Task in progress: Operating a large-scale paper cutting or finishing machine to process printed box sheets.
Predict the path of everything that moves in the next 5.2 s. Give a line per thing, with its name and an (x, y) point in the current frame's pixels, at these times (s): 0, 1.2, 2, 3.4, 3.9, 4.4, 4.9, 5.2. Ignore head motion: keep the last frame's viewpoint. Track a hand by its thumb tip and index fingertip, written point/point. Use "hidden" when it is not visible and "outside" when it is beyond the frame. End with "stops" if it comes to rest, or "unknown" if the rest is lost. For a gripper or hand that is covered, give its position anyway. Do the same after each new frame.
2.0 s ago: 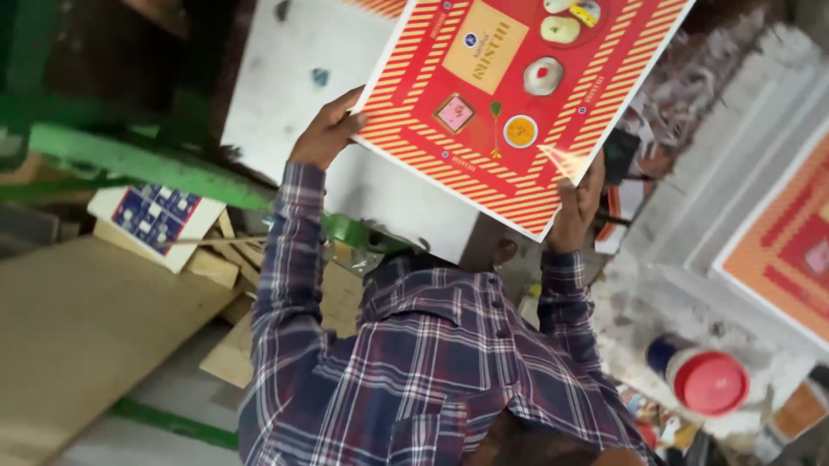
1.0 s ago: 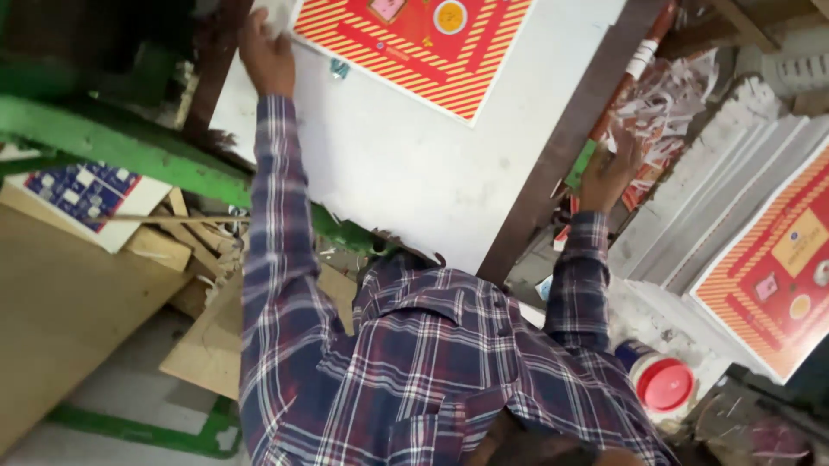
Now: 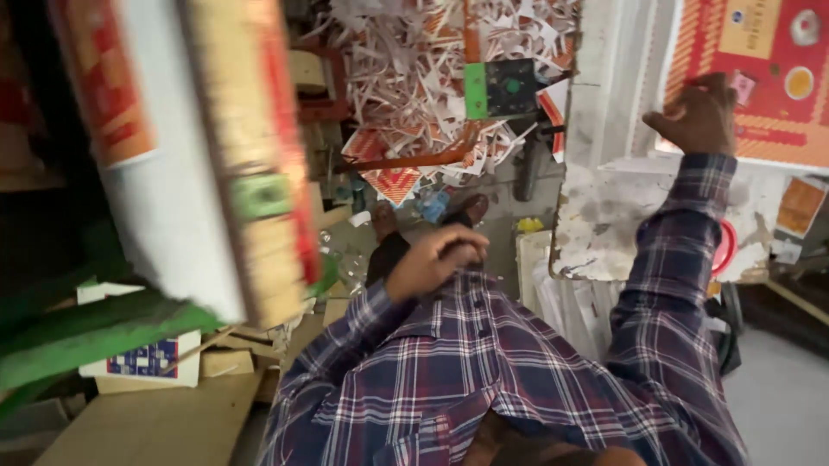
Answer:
red printed box sheet: (758, 71) (702, 73) (388, 98) (213, 45) outside stops
red printed box sheet: hidden outside (599, 55) (644, 55) (694, 14) (744, 69) (762, 38) (762, 38)
left hand: (471, 251)/(484, 244) (592, 89)/(583, 76) (245, 162)/(242, 128) (89, 84)/(82, 93) (356, 30)/(347, 4) (505, 77)/(499, 59) (493, 74)/(485, 64) (486, 87)/(478, 75)
right hand: (647, 118)/(674, 113) (657, 195)/(633, 185) (624, 148)/(622, 149) (724, 160)/(711, 151) (738, 138)/(733, 129) (762, 125)/(757, 133) (645, 84)/(674, 84) (610, 96)/(632, 98)

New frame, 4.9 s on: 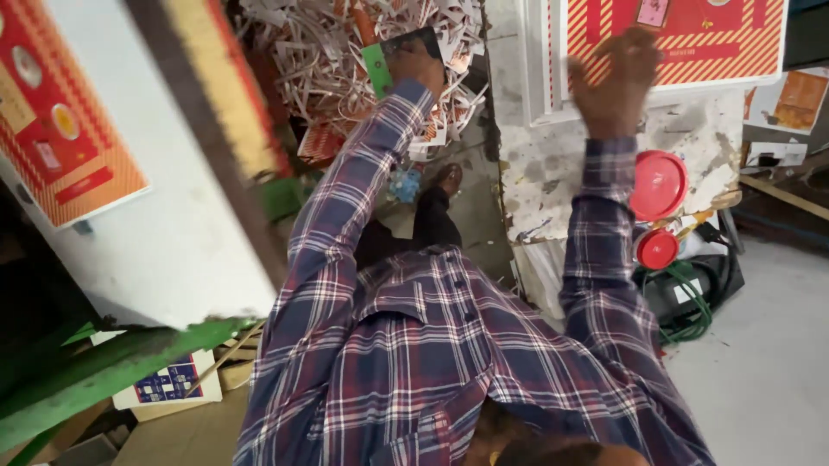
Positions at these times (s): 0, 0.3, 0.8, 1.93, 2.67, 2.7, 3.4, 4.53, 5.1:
red printed box sheet: (680, 32) (680, 32) outside (601, 4) (129, 125) (117, 122) (123, 70) (47, 163) (47, 163)
left hand: (427, 74)/(419, 64) (422, 91)/(413, 78) (498, 87)/(489, 49) (465, 7)/outside (107, 194)/(85, 165) (99, 190)/(75, 162) (16, 144)/(5, 150) (326, 273)/(330, 246) (407, 267)/(416, 253)
right hand: (578, 68)/(607, 65) (548, 83)/(570, 81) (563, 73)/(580, 66) (683, 110)/(654, 69) (295, 118)/(294, 66) (280, 112)/(275, 60) (225, 5)/outside (415, 107)/(414, 83) (558, 97)/(574, 104)

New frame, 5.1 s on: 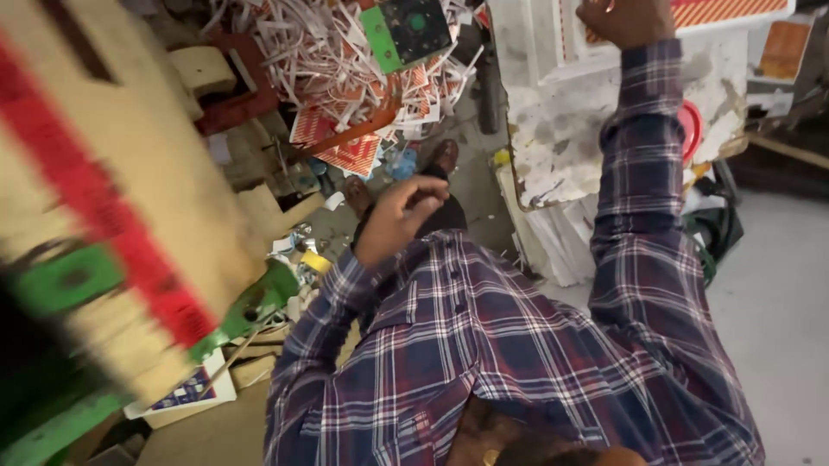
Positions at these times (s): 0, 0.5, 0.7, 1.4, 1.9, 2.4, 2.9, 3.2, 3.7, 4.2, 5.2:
red printed box sheet: (725, 10) outside outside outside outside outside (112, 59) (77, 74) (80, 97) outside hidden
red printed box sheet: hidden hidden hidden outside outside outside outside outside outside outside (709, 43)
left hand: (436, 203)/(443, 187) (499, 123)/(507, 112) (558, 90)/(567, 75) (554, 4)/outside outside (234, 65)/(234, 28) (34, 158)/(26, 154) (35, 176)/(16, 171) (10, 201)/outside (163, 242)/(144, 221) (501, 150)/(507, 139)
right hand: (579, 7)/(597, 15) (571, 25)/(586, 21) (574, 23)/(592, 15) (608, 88)/(605, 79) (551, 76)/(535, 75) (497, 92)/(484, 44) (181, 17)/outside (123, 30)/outside (201, 26)/outside (366, 98)/(367, 37) (581, 60)/(595, 45)

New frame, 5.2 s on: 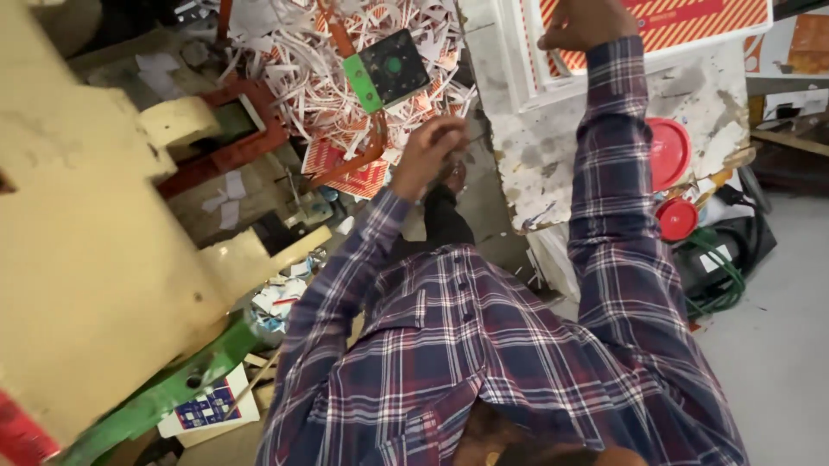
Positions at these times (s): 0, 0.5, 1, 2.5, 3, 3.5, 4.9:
red printed box sheet: (674, 19) outside (415, 2) (88, 120) (31, 199) stops
red printed box sheet: hidden hidden outside outside outside outside (548, 29)
left hand: (458, 135)/(465, 124) (566, 56)/(571, 46) outside outside outside (303, 309)/(310, 290) (439, 76)/(444, 60)
right hand: (542, 46)/(556, 30) (592, 88)/(603, 74) (482, 121)/(463, 96) (105, 118)/(76, 86) (298, 108)/(294, 67) (504, 68)/(513, 36) (558, 184)/(534, 169)

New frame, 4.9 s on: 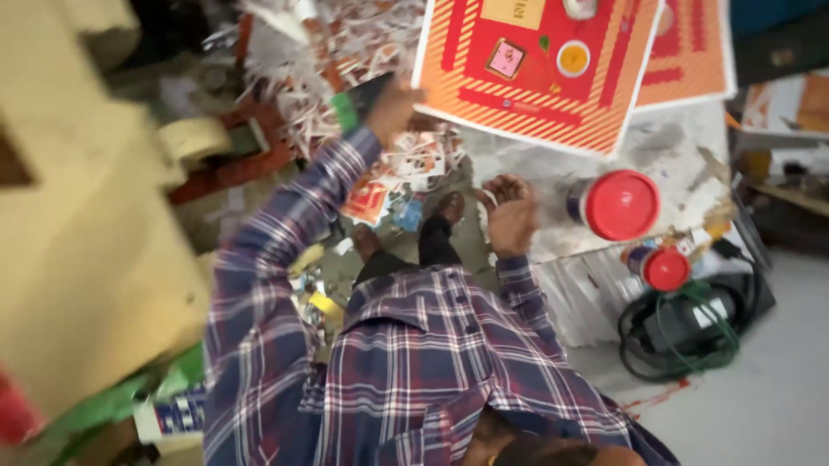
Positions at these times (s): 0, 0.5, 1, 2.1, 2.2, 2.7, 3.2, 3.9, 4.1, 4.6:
red printed box sheet: (538, 58) (332, 65) (126, 134) (5, 197) stops
red printed box sheet: (689, 52) (689, 52) (689, 52) (689, 52) (689, 52) (689, 52) (616, 115) (575, 75) (473, 77) (214, 119)
left hand: (428, 86)/(435, 73) (149, 133)/(142, 92) (27, 250)/(10, 228) outside outside (236, 327)/(250, 315) (363, 219)/(373, 211) (476, 114)/(488, 111) (357, 102)/(361, 81) (70, 197)/(57, 162)
right hand: (532, 191)/(512, 176) (378, 170)/(386, 130) (186, 153)/(187, 104) (309, 141)/(309, 103) (304, 143)/(298, 102) (446, 109)/(447, 86) (518, 126)/(531, 123) (541, 194)/(533, 186) (522, 212)/(482, 190) (332, 190)/(340, 149)

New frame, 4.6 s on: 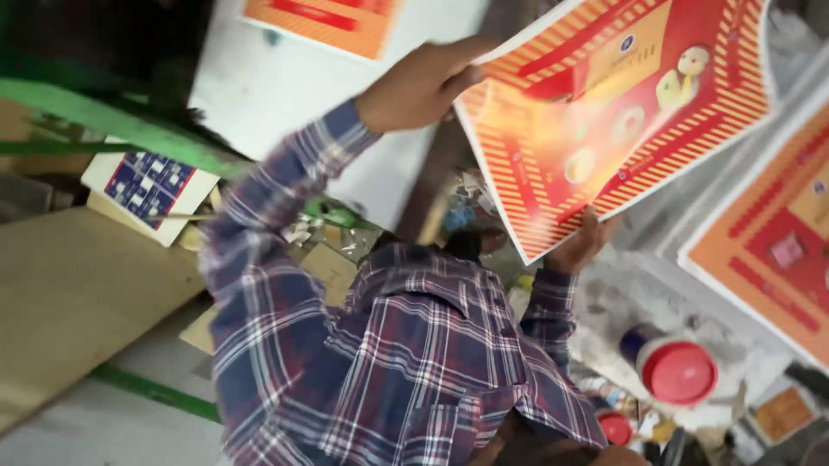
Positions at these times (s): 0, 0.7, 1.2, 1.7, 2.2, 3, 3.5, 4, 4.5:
red printed box sheet: (615, 110) outside outside outside (316, 13) stops
red printed box sheet: (775, 233) (775, 233) (775, 233) (775, 233) (775, 233) (775, 233) (779, 313) (742, 227) (599, 111)
left hand: (484, 78)/(505, 47) outside outside outside (224, 2)/outside (518, 203)/(525, 202) (668, 261)/(672, 265) (664, 176)/(670, 165) (458, 44)/(478, 15)
right hand: (591, 210)/(616, 185) outside outside (528, 125)/(561, 91) (520, 132)/(549, 98) (675, 233)/(693, 239) (696, 243)/(707, 243) (703, 334)/(687, 310) (600, 210)/(634, 189)

